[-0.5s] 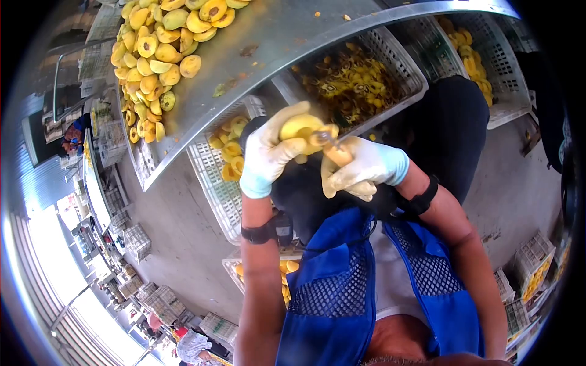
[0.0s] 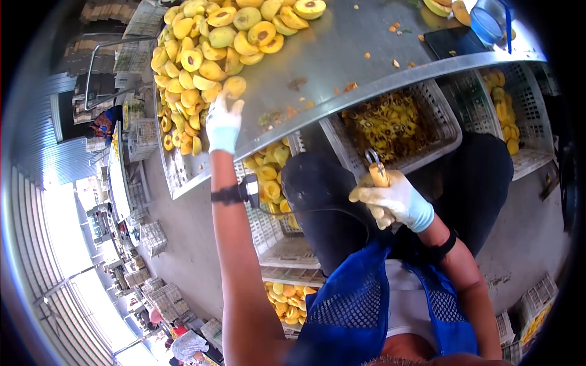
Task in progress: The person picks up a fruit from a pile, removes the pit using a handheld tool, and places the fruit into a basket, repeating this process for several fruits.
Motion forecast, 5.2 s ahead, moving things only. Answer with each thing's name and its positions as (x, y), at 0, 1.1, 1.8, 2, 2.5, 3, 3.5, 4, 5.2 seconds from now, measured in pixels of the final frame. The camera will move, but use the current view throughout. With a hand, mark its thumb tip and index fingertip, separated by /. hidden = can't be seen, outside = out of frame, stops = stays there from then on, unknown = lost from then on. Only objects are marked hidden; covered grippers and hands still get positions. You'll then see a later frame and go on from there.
pitting tool with wooden handle: (377, 171) (380, 179) (381, 187) (377, 193) (378, 200) (379, 207) (380, 208) (378, 208) (393, 184)
yellow peach half: (234, 87) (355, 167) (364, 181) (354, 181) (360, 185) (361, 194) (363, 192) (369, 192) (257, 185)
left hand: (242, 102)/(227, 90) (329, 170)/(345, 134) (380, 206)/(356, 151) (378, 189)/(352, 153) (375, 195)/(363, 163) (377, 196)/(367, 170) (378, 199)/(365, 167) (377, 191)/(376, 170) (265, 179)/(252, 161)
right hand: (360, 193)/(357, 199) (363, 200)/(365, 202) (368, 214)/(374, 217) (370, 217)/(376, 220) (375, 224)/(379, 226) (377, 231)/(386, 234) (379, 226)/(385, 231) (380, 232)/(385, 235) (374, 210)/(371, 215)

